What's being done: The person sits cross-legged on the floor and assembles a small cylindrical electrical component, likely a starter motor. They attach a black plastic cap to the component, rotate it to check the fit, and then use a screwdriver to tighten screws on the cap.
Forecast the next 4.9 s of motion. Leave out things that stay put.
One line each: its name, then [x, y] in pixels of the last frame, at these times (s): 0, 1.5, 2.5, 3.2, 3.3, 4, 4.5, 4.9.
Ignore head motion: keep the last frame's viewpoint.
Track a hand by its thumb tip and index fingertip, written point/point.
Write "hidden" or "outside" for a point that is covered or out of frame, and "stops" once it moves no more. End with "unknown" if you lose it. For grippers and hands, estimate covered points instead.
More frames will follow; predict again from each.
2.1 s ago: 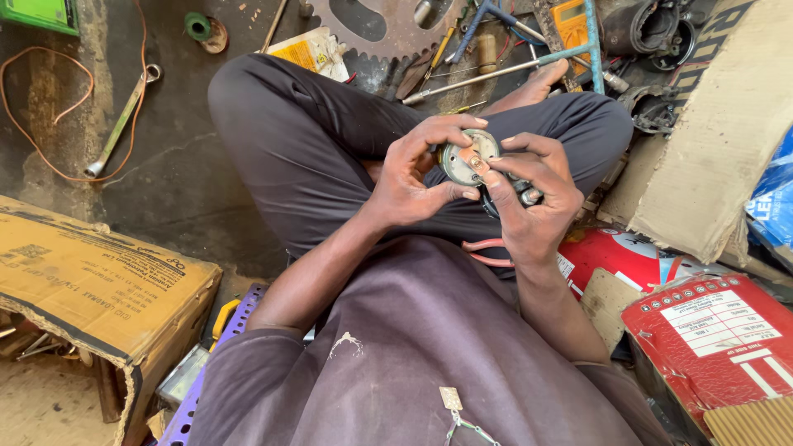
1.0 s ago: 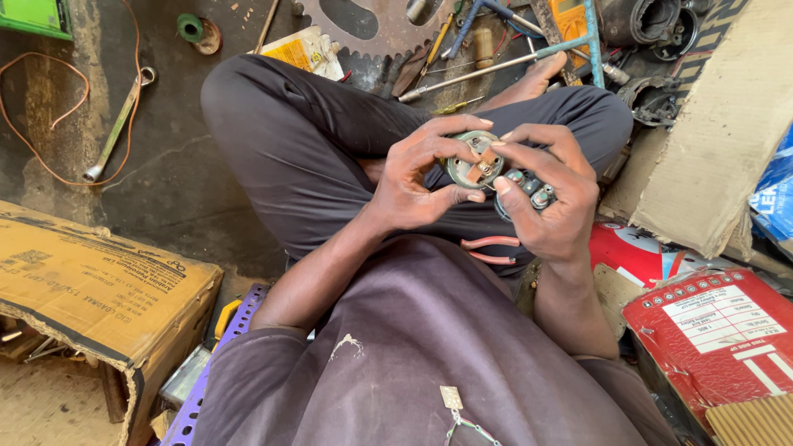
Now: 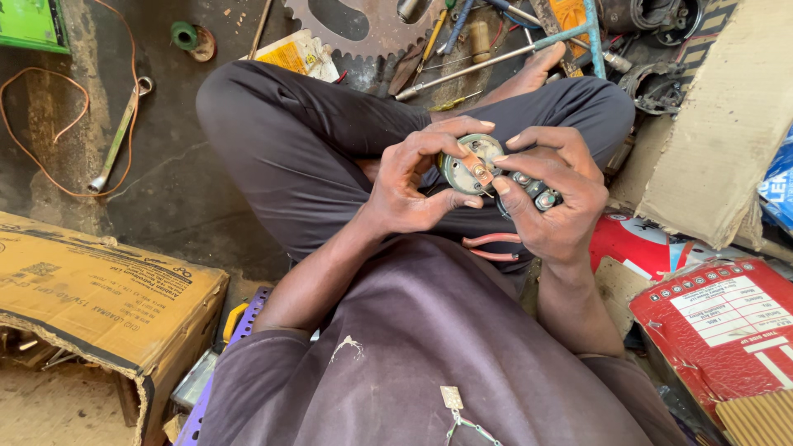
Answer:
green metal cylindrical solenoid body: [473, 164] [478, 174] [481, 191] [477, 164] [477, 164] [473, 156] [473, 159] [470, 162]
black plastic cap with terminals: [533, 192] [545, 192] [554, 214] [536, 194] [537, 194] [549, 156] [544, 165] [524, 169]
left hand: [480, 204]/[466, 151] [476, 219]/[462, 169] [481, 238]/[463, 192] [487, 200]/[466, 169] [488, 201]/[466, 169] [489, 195]/[462, 134] [486, 195]/[479, 126] [484, 190]/[478, 122]
right hand: [496, 179]/[504, 158] [511, 175]/[516, 160] [520, 193]/[525, 172] [503, 175]/[508, 149] [503, 176]/[508, 150] [582, 140]/[553, 115] [522, 200]/[585, 99] [497, 208]/[560, 116]

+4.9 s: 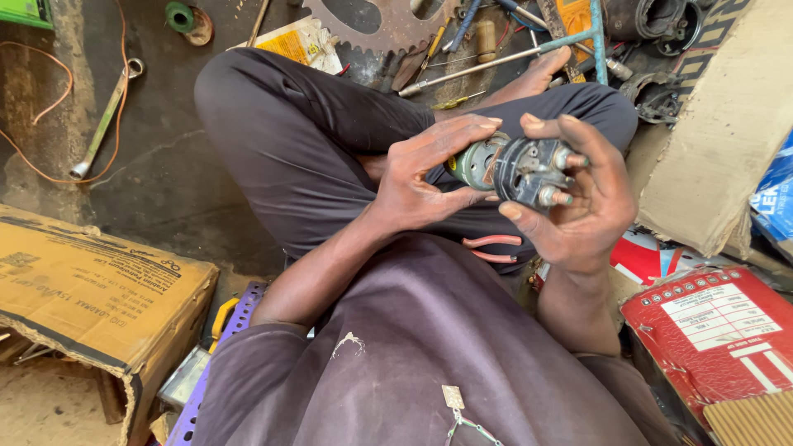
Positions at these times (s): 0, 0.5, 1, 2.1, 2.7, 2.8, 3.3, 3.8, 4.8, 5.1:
green metal cylindrical solenoid body: [477, 162] [481, 158] [488, 161] [495, 177] [497, 185] [493, 188] [483, 187] [480, 180] [515, 169] [518, 168]
black plastic cap with terminals: [533, 172] [566, 163] [573, 144] [556, 165] [544, 183] [541, 189] [518, 203] [511, 195] [587, 144] [610, 130]
left hand: [489, 191]/[488, 122] [497, 189]/[486, 120] [499, 197]/[485, 121] [500, 196]/[506, 141] [501, 208]/[513, 152] [501, 207]/[508, 153] [491, 212]/[494, 162] [499, 228]/[497, 158] [527, 185]/[522, 119] [528, 192]/[527, 119]
right hand: [504, 210]/[572, 121] [573, 201]/[597, 130] [610, 172]/[606, 117] [536, 203]/[612, 120] [514, 216]/[617, 136] [508, 219]/[624, 140] [483, 225]/[594, 167] [472, 219]/[553, 158] [627, 158]/[593, 104] [627, 137]/[594, 94]

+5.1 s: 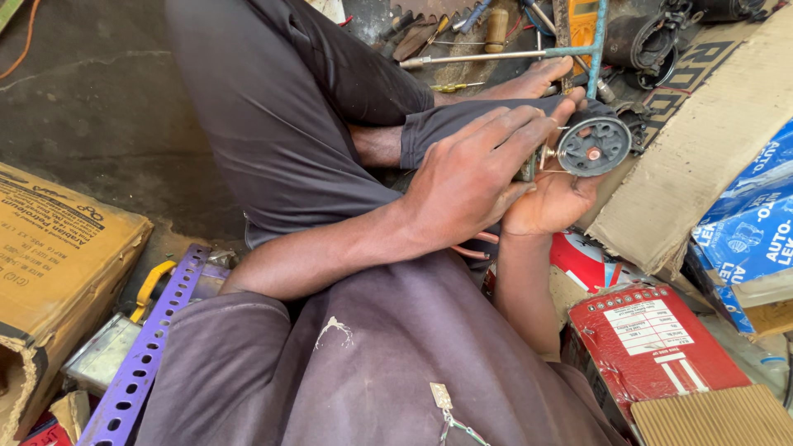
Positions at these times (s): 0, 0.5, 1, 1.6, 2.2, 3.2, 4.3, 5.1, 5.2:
green metal cylindrical solenoid body: [528, 165] [527, 160] [530, 185] [539, 188] [527, 186] [516, 178] [504, 178] [512, 180] [512, 181]
black plastic cap with terminals: [593, 146] [586, 139] [565, 124] [570, 117] [567, 119] [565, 131] [561, 153] [559, 160] [558, 161]
left hand: [527, 191]/[554, 116] [516, 187]/[549, 115] [541, 218]/[547, 181] [540, 238]/[574, 207] [516, 241]/[555, 181] [493, 201]/[554, 199] [486, 223]/[525, 166] [492, 223]/[533, 162] [488, 224]/[533, 163]
right hand: [607, 156]/[588, 109] [620, 161]/[595, 105] [611, 153]/[587, 83] [616, 143]/[610, 90] [614, 151]/[584, 87] [603, 165]/[579, 103] [608, 168]/[577, 117] [594, 190]/[573, 123] [593, 192]/[571, 123]

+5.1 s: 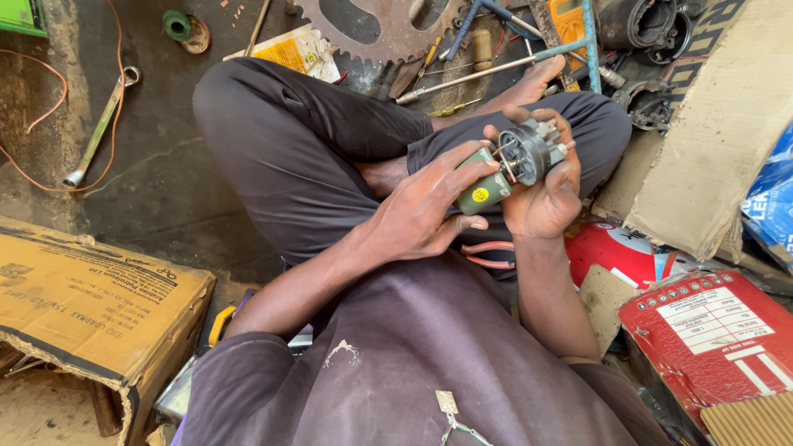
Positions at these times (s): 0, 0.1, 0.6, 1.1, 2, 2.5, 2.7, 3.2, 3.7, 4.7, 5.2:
green metal cylindrical solenoid body: [481, 182] [481, 182] [483, 186] [482, 191] [445, 225] [442, 227] [442, 229] [442, 226] [452, 201] [458, 185] [457, 174]
black plastic cap with terminals: [530, 152] [530, 153] [528, 158] [528, 163] [499, 250] [496, 252] [495, 255] [483, 257] [484, 229] [460, 173] [452, 155]
left hand: [478, 226]/[488, 162] [475, 227]/[489, 162] [479, 229]/[489, 163] [479, 231]/[487, 167] [465, 270]/[467, 205] [464, 270]/[467, 209] [460, 274]/[466, 211] [454, 271]/[468, 213] [459, 230]/[475, 183] [451, 213]/[450, 129] [440, 190]/[453, 118]
right hand: [566, 175]/[540, 112] [567, 177]/[540, 113] [564, 182]/[535, 119] [555, 191]/[538, 119] [467, 293]/[518, 221] [463, 290]/[516, 221] [458, 290]/[515, 226] [445, 281]/[504, 223] [451, 245]/[503, 194] [449, 222]/[490, 134] [433, 219]/[481, 134]

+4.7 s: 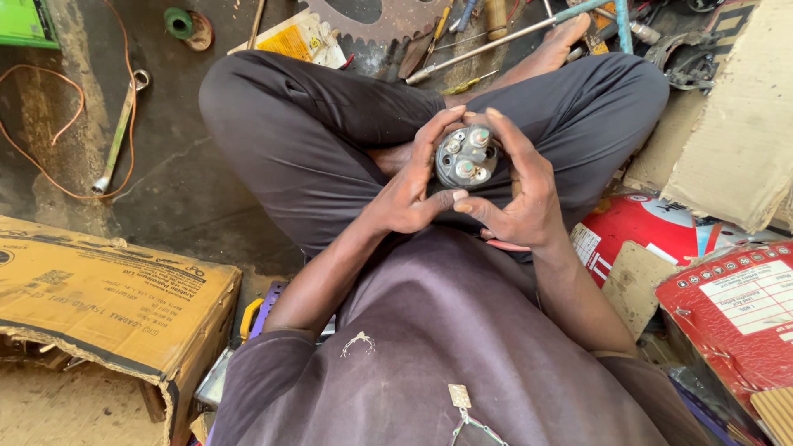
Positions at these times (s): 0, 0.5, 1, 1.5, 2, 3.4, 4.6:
green metal cylindrical solenoid body: [465, 168] [462, 158] [496, 185] [499, 220] [499, 216] [484, 203] [497, 195]
black plastic cap with terminals: [466, 156] [455, 137] [509, 235] [504, 257] [503, 248] [482, 254] [435, 191]
left hand: [461, 198]/[453, 110] [441, 176]/[455, 97] [508, 297]/[525, 183] [540, 304]/[541, 218] [540, 282]/[536, 199] [503, 303]/[526, 223] [458, 281]/[459, 141]
right hand: [456, 209]/[494, 111] [439, 207]/[486, 112] [488, 213]/[527, 159] [492, 211]/[497, 177] [497, 211]/[503, 176] [480, 216]/[496, 190] [449, 225]/[502, 151]

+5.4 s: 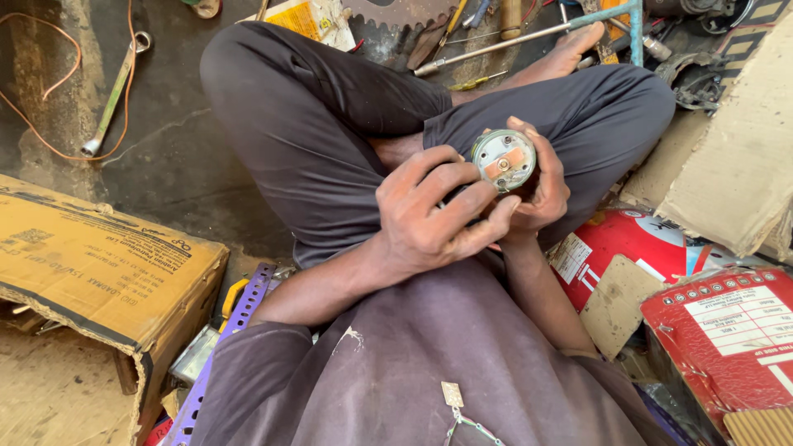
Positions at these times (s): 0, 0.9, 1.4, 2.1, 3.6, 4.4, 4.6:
green metal cylindrical solenoid body: [504, 161] [510, 159] [511, 159] [511, 158] [500, 156] [482, 178] [478, 179]
black plastic cap with terminals: [454, 196] [454, 187] [451, 181] [455, 208] [441, 197] [469, 131] [450, 108]
left hand: [513, 194]/[491, 184] [512, 194]/[502, 184] [510, 197]/[505, 181] [515, 211]/[489, 192] [493, 216]/[476, 181] [465, 150]/[482, 74] [435, 123]/[462, 60]
right hand: [490, 178]/[532, 129] [491, 161]/[540, 132] [489, 168]/[540, 132] [473, 167]/[539, 130] [467, 167]/[524, 125] [446, 197]/[499, 142] [448, 201]/[498, 139]

